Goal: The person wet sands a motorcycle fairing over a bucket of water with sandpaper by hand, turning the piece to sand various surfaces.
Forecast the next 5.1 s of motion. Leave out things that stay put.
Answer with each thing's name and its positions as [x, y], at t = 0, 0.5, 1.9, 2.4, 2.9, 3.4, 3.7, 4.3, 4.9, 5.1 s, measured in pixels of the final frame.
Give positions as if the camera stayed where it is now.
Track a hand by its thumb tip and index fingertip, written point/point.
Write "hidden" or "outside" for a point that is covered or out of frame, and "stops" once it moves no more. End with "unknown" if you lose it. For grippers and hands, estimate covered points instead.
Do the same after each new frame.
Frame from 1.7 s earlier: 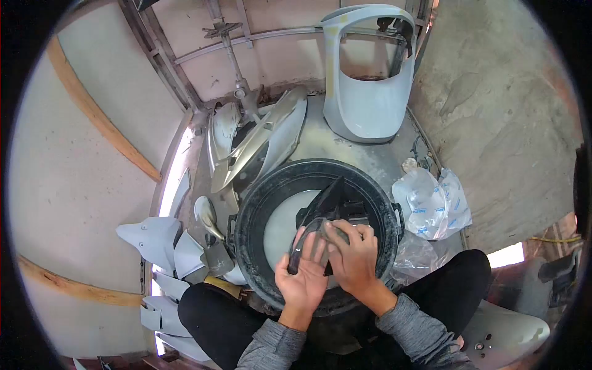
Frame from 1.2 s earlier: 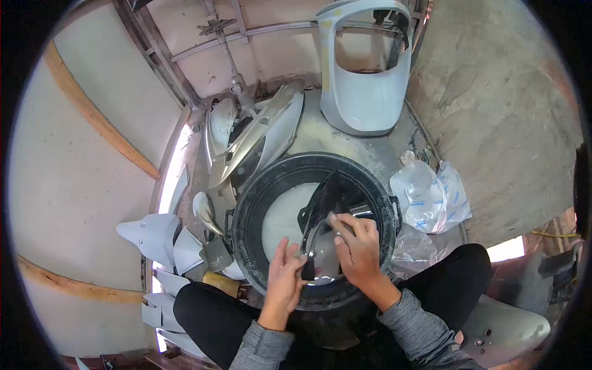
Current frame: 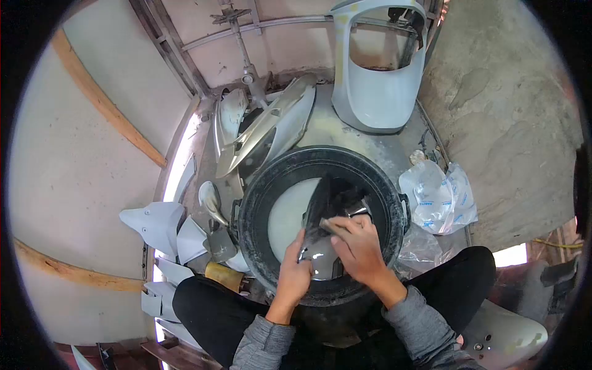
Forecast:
glossy black motorcycle fairing: [331, 211] [328, 211] [329, 212] [328, 209] [329, 207] [331, 204] [339, 198] stops
small gray sandpaper piece: [329, 227] [330, 230] [337, 219] [334, 227] [334, 221] [341, 211] [335, 216] [337, 221] [349, 213] [338, 219]
left hand: [305, 265]/[299, 230] [301, 262]/[298, 227] [305, 256]/[303, 227] [304, 254]/[302, 225] [306, 252]/[302, 224] [317, 251]/[308, 218] [332, 256]/[317, 218] [337, 252]/[314, 217] [338, 256]/[315, 219] [333, 253]/[311, 219]
right hand: [335, 240]/[329, 224] [336, 243]/[332, 232] [338, 229]/[334, 213] [337, 240]/[333, 222] [338, 235]/[332, 217] [343, 226]/[339, 208] [345, 234]/[341, 212] [340, 242]/[337, 219] [349, 234]/[344, 214] [344, 239]/[340, 218]

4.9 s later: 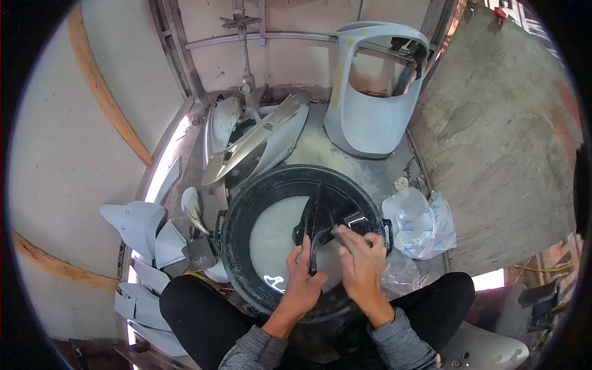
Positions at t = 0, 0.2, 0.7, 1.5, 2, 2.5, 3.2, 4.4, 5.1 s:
glossy black motorcycle fairing: [330, 217] [328, 217] [326, 217] [326, 219] [326, 219] [323, 223] [320, 224] [325, 225] [325, 227]
small gray sandpaper piece: [339, 235] [328, 240] [317, 238] [316, 246] [318, 242] [321, 231] [327, 224] [334, 218] [337, 218]
left hand: [324, 275]/[303, 238] [319, 272]/[299, 237] [318, 271]/[300, 236] [317, 269]/[301, 234] [317, 269]/[301, 233] [319, 269]/[315, 246] [319, 261]/[310, 258] [332, 253]/[318, 235] [335, 255]/[324, 233]
right hand: [337, 255]/[333, 235] [332, 259]/[330, 239] [324, 256]/[319, 235] [326, 263]/[317, 245] [325, 261]/[316, 242] [330, 251]/[322, 230] [334, 247]/[328, 225] [343, 243]/[335, 219] [345, 244]/[338, 217]

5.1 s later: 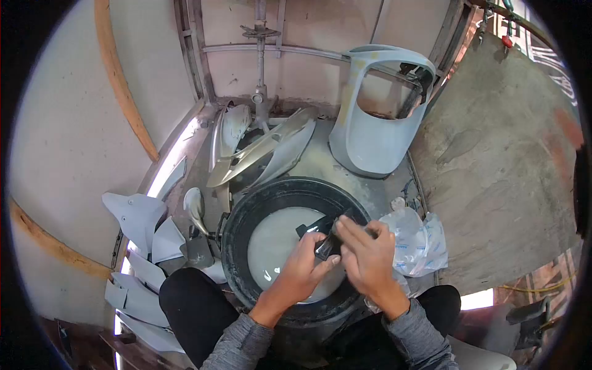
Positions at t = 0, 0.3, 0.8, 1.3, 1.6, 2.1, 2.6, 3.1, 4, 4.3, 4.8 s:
small gray sandpaper piece: [339, 226] [332, 242] [325, 258] [337, 238] [340, 241] [330, 253] [339, 238] [324, 258] [337, 240] [344, 234] [338, 239]
left hand: [334, 260]/[325, 240] [316, 256]/[326, 237] [319, 255]/[330, 242] [316, 254]/[328, 242] [316, 254]/[327, 241] [319, 253]/[330, 239] [323, 258]/[335, 240] [326, 254]/[335, 238] [321, 257]/[332, 242] stops
right hand: [344, 250]/[339, 225] [344, 266]/[337, 239] [337, 281]/[328, 256] [348, 263]/[340, 237] [350, 259]/[345, 235] [341, 275]/[334, 250] [348, 262]/[342, 238] [338, 280]/[328, 257] [340, 273]/[331, 247] [349, 258]/[345, 234] [353, 254]/[347, 235]

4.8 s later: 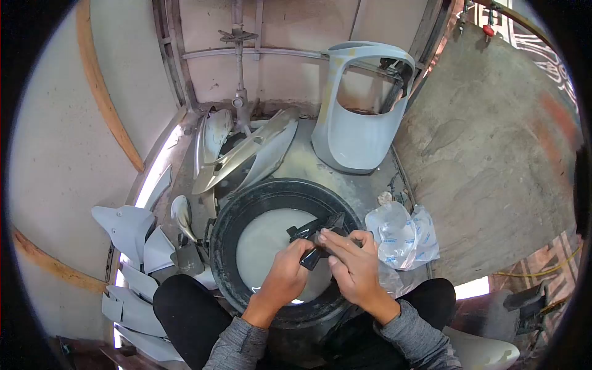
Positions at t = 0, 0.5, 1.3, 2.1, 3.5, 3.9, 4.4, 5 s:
glossy black motorcycle fairing: [318, 232] [323, 254] [310, 209] [291, 189] [292, 193] stops
small gray sandpaper piece: [320, 239] [348, 229] hidden [326, 238] [309, 262] [308, 263] [302, 270] [317, 248]
left hand: [307, 259]/[314, 249] [302, 286]/[319, 272] [313, 311]/[340, 299] [273, 223]/[274, 226] [282, 226]/[280, 225] [284, 228]/[281, 225] [281, 228]/[279, 225] [281, 224]/[279, 225]
right hand: [336, 252]/[329, 233] [349, 238]/[345, 243] [347, 249]/[335, 244] [323, 255]/[321, 229] [322, 271]/[315, 251] [318, 269]/[312, 255] [312, 281]/[303, 268] [321, 268]/[312, 252]

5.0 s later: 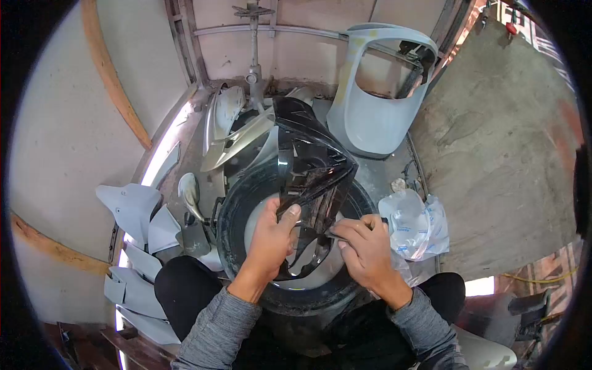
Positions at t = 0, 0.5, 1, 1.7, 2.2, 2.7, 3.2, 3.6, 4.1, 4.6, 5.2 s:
glossy black motorcycle fairing: [313, 174] [307, 175] [305, 171] [311, 178] [308, 176] [301, 171] [299, 170] [297, 170] [292, 170] stops
small gray sandpaper piece: [335, 234] [329, 243] [318, 262] [327, 248] [327, 248] [331, 240] [329, 242] [323, 253] [322, 249] [325, 242] [316, 259]
left hand: [297, 206]/[295, 207] [293, 204]/[290, 203] [293, 206]/[289, 206] [295, 210]/[293, 210] [294, 208]/[290, 208] [290, 205]/[286, 205] [292, 207]/[285, 208] [292, 204]/[286, 205] [289, 201]/[282, 205] [289, 201]/[280, 203] [290, 196]/[284, 199]
right hand: [338, 255]/[329, 237] [338, 265]/[325, 238] [331, 281]/[314, 259] [339, 267]/[326, 246] [340, 270]/[325, 245] [340, 261]/[327, 239] [339, 260]/[327, 238] [333, 274]/[319, 254] [329, 271]/[318, 252] [332, 264]/[320, 244] [329, 275]/[314, 254]

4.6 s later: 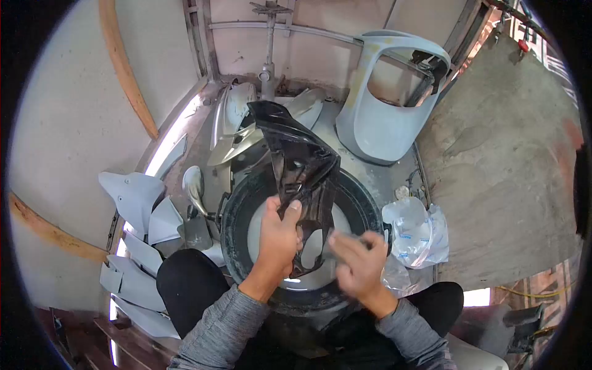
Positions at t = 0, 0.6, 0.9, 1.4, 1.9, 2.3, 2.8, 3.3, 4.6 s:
glossy black motorcycle fairing: [302, 172] [304, 170] [300, 169] [301, 167] [316, 163] [323, 164] [321, 166] [311, 167] [261, 200]
small gray sandpaper piece: [334, 243] [325, 260] [325, 259] [330, 249] [341, 232] [338, 245] [333, 253] [328, 253] [363, 220]
left hand: [302, 201]/[292, 202] [303, 196]/[296, 199] [299, 197]/[293, 199] [297, 196]/[292, 197] [306, 202]/[299, 202] [309, 200]/[305, 200] [308, 200]/[302, 201] [304, 195]/[301, 192] [313, 213]/[319, 207]
right hand: [339, 266]/[329, 245] [336, 276]/[323, 255] [331, 281]/[319, 261] [336, 272]/[324, 250] [349, 255]/[336, 236] [355, 258]/[341, 239] [343, 276]/[329, 254] [337, 277]/[323, 256] [370, 241]/[368, 211]

